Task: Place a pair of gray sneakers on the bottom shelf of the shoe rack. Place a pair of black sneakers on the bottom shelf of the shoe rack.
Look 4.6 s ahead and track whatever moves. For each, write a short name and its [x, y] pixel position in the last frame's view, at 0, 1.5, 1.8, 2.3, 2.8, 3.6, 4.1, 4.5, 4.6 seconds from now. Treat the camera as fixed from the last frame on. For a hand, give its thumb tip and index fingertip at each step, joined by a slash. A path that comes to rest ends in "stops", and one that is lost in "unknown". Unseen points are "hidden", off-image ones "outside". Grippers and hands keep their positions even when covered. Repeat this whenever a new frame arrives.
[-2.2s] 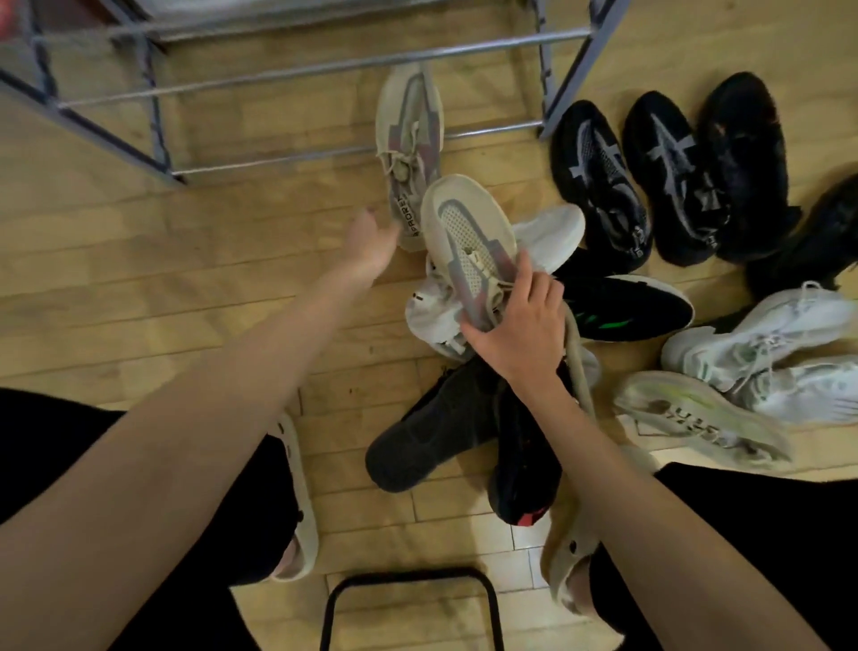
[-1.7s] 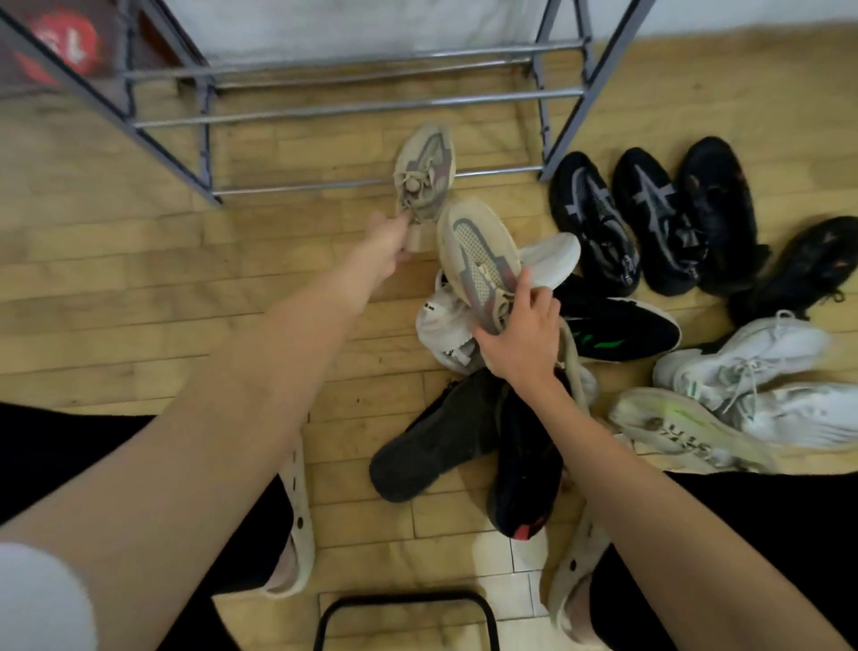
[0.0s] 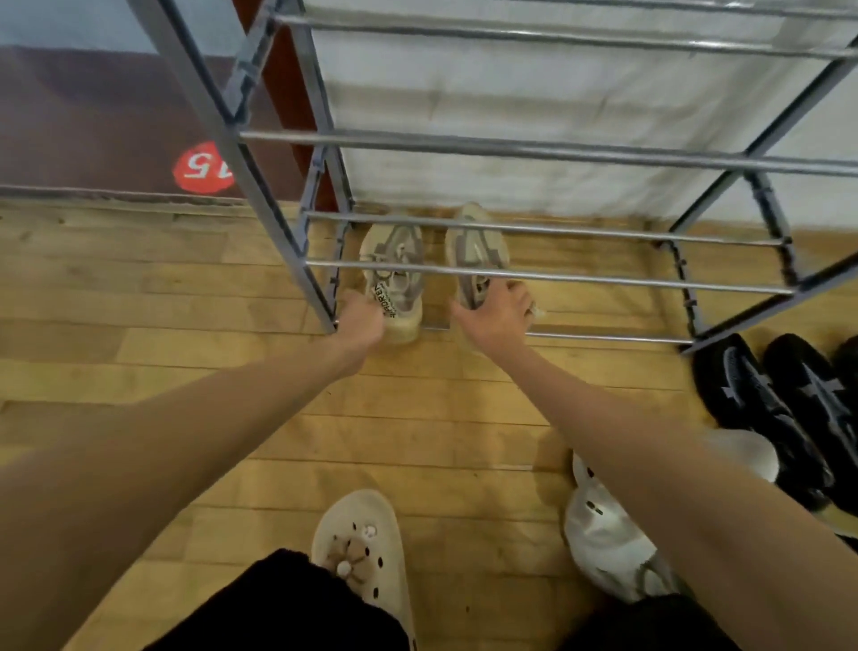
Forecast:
gray knit sneaker with cream sole: [477, 262] [453, 281] stops
black sneaker with red heel stripe: outside outside outside outside outside [685, 648] [587, 577] [576, 561] [578, 553]
black sneaker with red heel stripe: outside outside outside outside outside outside [729, 563] stops
white sneaker with black heel label: [643, 503] [643, 496] [683, 486] [654, 505] stops
left hand: [369, 304]/[371, 302] [623, 519]/[589, 477] [664, 573]/[620, 502] outside/[595, 643] outside outside [596, 587]/[615, 604] [618, 613]/[609, 586] [612, 607]/[607, 584]
right hand: [451, 300]/[486, 287] [764, 520]/[773, 450] outside/[828, 583] outside outside/[838, 617] outside/[827, 592] [716, 593]/[796, 556] [655, 621]/[768, 593] [665, 615]/[767, 593]

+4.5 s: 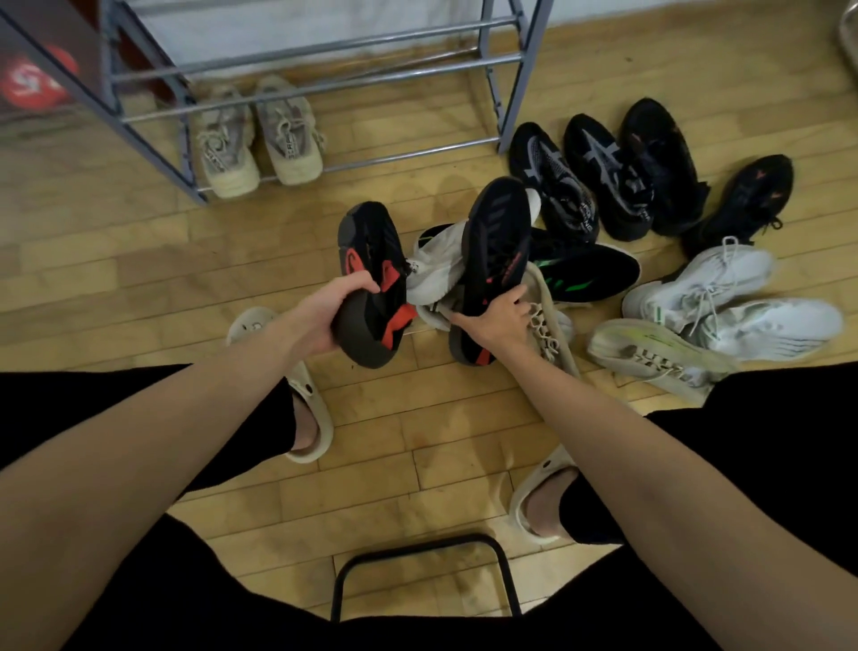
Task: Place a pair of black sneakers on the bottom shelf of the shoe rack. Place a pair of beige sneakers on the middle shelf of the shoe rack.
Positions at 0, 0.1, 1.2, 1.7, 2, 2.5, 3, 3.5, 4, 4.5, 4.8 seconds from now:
black sneaker with red heel stripe: [373, 282] [370, 275] [365, 122] [367, 95] [366, 98] [383, 118] stops
black sneaker with red heel stripe: [492, 266] [493, 266] [446, 105] [438, 96] [435, 91] [447, 104] stops
beige sneaker with lime marking: [547, 329] [547, 329] [547, 329] [547, 329] [547, 329] [547, 329] [571, 295] [575, 317] [663, 279] [663, 288] [656, 288]
white sneaker with black heel label: [440, 262] [440, 262] [440, 262] [440, 262] [440, 262] [477, 239] [476, 244] [474, 249] [466, 258] stops
left hand: [383, 290]/[394, 289] [375, 285]/[388, 286] [376, 168]/[381, 157] [375, 135]/[373, 127] [380, 178]/[369, 160] [465, 244]/[429, 238] [475, 283]/[422, 262] [466, 326]/[427, 314] [540, 368]/[518, 328] [541, 341]/[520, 309] [539, 344]/[520, 313]
right hand: [442, 313]/[525, 285] [448, 309]/[523, 285] [427, 119]/[478, 106] [440, 130]/[456, 109] [451, 158]/[454, 135] [545, 241]/[551, 219] [515, 341]/[565, 305] [519, 361]/[551, 334] [523, 299]/[534, 291] [632, 362]/[658, 314] [642, 374]/[656, 311]

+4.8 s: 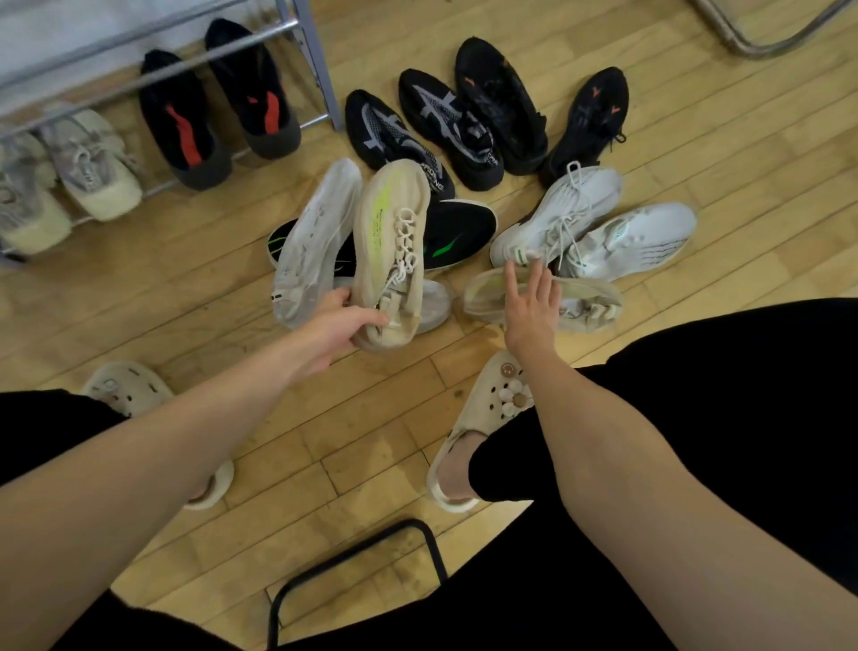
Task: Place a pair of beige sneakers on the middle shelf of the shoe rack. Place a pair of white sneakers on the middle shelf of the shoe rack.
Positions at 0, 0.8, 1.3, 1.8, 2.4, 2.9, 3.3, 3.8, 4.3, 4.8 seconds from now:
beige sneaker with lime marking: [390, 252] [308, 225] [212, 254] [206, 259] [146, 177] [66, 35] [100, 1] outside [134, 23] [134, 23]
beige sneaker with lime marking: [543, 301] [451, 260] [342, 226] [354, 220] [322, 100] outside outside outside outside outside
white sneaker with black heel label: [432, 305] [432, 305] [432, 305] [432, 305] [432, 305] [432, 305] [432, 305] [432, 305] [432, 305] [355, 308]
left hand: [391, 323]/[375, 295] [299, 304]/[301, 270] [210, 329]/[227, 305] [204, 331]/[228, 302] [145, 233]/[133, 235] [103, 101]/[81, 74] [124, 43]/[113, 30] [147, 22]/[138, 16] [192, 181]/[198, 171] [336, 296]/[280, 264]
right hand: [522, 319]/[515, 255] [452, 209]/[461, 198] [315, 155]/[325, 146] [347, 300]/[386, 234] [319, 135]/[351, 96] [227, 32]/[262, 14] outside [189, 2]/outside [293, 160]/[294, 126] [397, 297]/[418, 272]

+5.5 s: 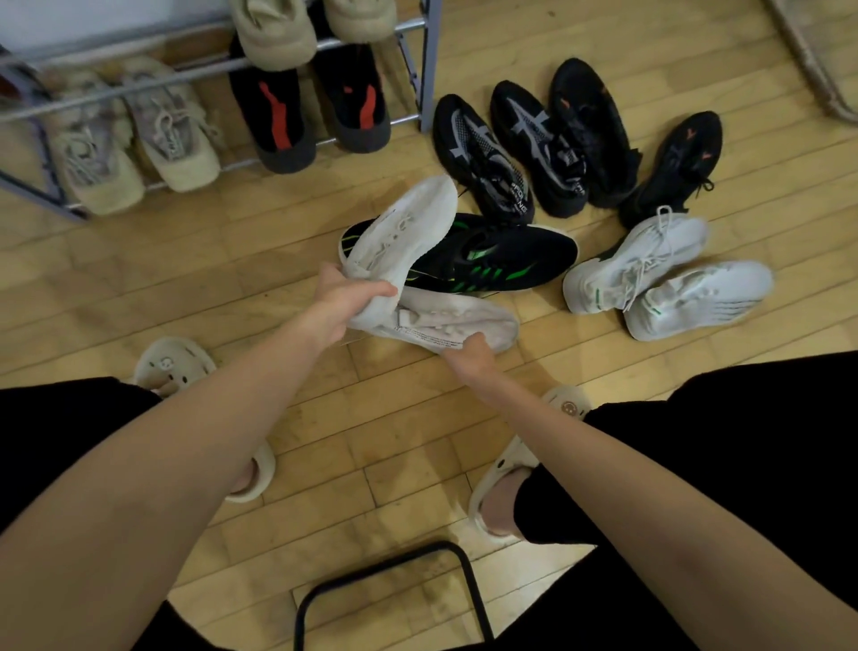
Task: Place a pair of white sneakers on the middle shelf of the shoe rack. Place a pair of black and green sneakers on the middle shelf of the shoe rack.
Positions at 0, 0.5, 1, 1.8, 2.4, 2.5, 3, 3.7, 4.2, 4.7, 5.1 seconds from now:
white sneaker with black heel label: [399, 248] [299, 251] [282, 278] [19, 176] outside outside outside stops
white sneaker with black heel label: [442, 322] [440, 319] [440, 319] [237, 215] outside outside outside [128, 25] stops
black and green sneaker: [449, 235] [449, 235] [449, 235] [449, 235] [449, 235] [449, 235] [449, 235] [449, 235] [432, 226] [434, 242] [356, 277]
black and green sneaker: [496, 258] [496, 258] [496, 258] [496, 258] [496, 258] [496, 258] [496, 258] [485, 262] [491, 261] [500, 279] [496, 284]
left hand: [397, 290]/[351, 272] [301, 294]/[268, 291] [272, 293]/[255, 314] outside outside outside [18, 146]/outside [320, 258]/[311, 215] [388, 275]/[382, 211] [394, 279]/[389, 218] [346, 278]/[344, 294]
right hand: [443, 352]/[472, 341] [382, 297]/[413, 308] [384, 282]/[385, 297] [184, 270]/[258, 174] [54, 17]/outside [46, 2]/outside [159, 126]/[135, 53] [471, 252]/[491, 251] [417, 219]/[489, 280] [442, 273]/[496, 287] [476, 248]/[473, 278]

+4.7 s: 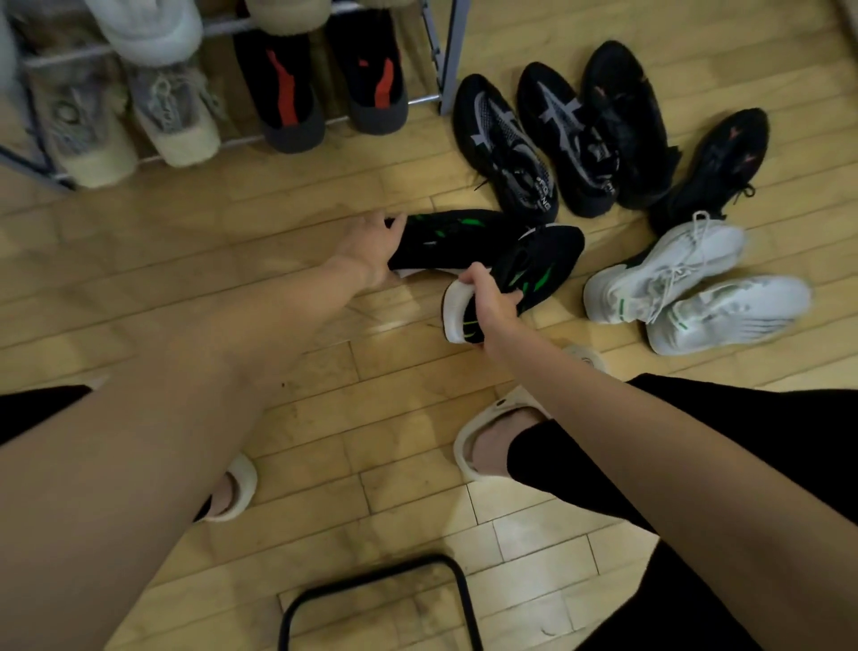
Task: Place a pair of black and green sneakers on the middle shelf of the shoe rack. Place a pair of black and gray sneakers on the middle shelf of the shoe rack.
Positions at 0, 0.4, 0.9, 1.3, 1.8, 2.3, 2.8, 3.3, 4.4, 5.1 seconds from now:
black and green sneaker: [449, 239] [369, 259] [157, 31] outside outside outside stops
black and green sneaker: [516, 282] [515, 290] [512, 46] outside outside outside outside stops
black sneaker with gray pattern: [505, 148] [505, 148] [505, 148] [505, 148] [505, 148] [505, 148] [505, 148] [505, 148] [501, 161] [424, 242]
black sneaker with gray pattern: [568, 138] [568, 138] [568, 138] [568, 138] [568, 138] [568, 138] [568, 138] [568, 138] [567, 148] [526, 245]
left hand: [403, 275]/[401, 209] [351, 275]/[348, 290] [24, 43]/[97, 111] outside outside outside outside [571, 44]/[562, 12] [535, 180]/[527, 198] [425, 296]/[384, 253]
right hand: [456, 274]/[512, 290] [498, 251]/[492, 285] [492, 29]/[464, 102] outside outside outside outside [688, 48]/outside [583, 186]/[584, 153] [498, 290]/[549, 256]

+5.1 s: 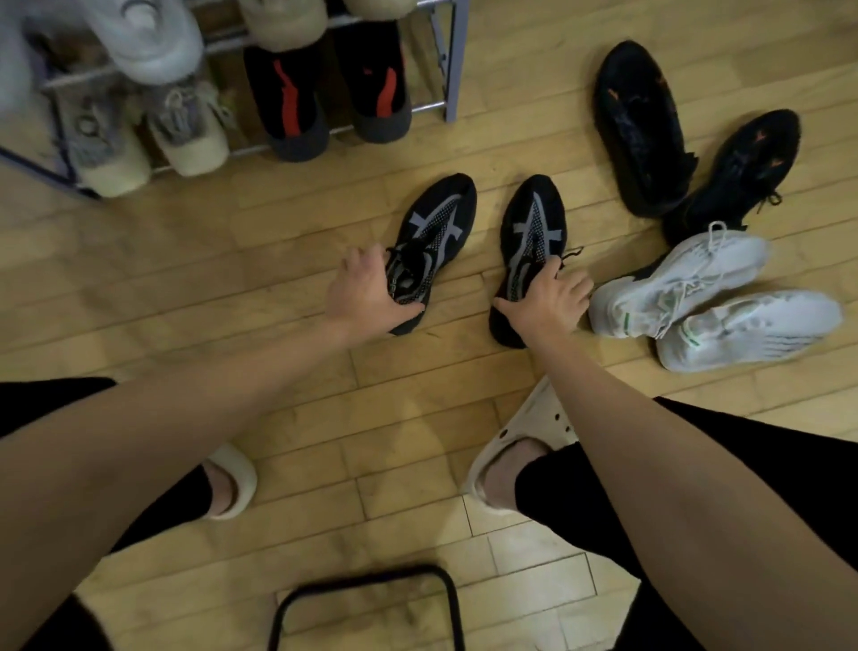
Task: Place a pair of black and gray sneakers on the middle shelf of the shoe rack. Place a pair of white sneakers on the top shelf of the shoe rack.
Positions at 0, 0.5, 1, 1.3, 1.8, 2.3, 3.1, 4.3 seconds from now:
black sneaker with gray pattern: [428, 250] [420, 244] [252, 120] outside outside outside outside hidden
black sneaker with gray pattern: [530, 255] [526, 259] [460, 196] [323, 64] outside outside outside hidden
left hand: [422, 307]/[382, 263] [424, 295]/[390, 268] [97, 146]/[188, 164] outside unknown
right hand: [499, 301]/[552, 267] [491, 295]/[545, 256] [460, 202]/[433, 217] [351, 166]/[296, 126] unknown

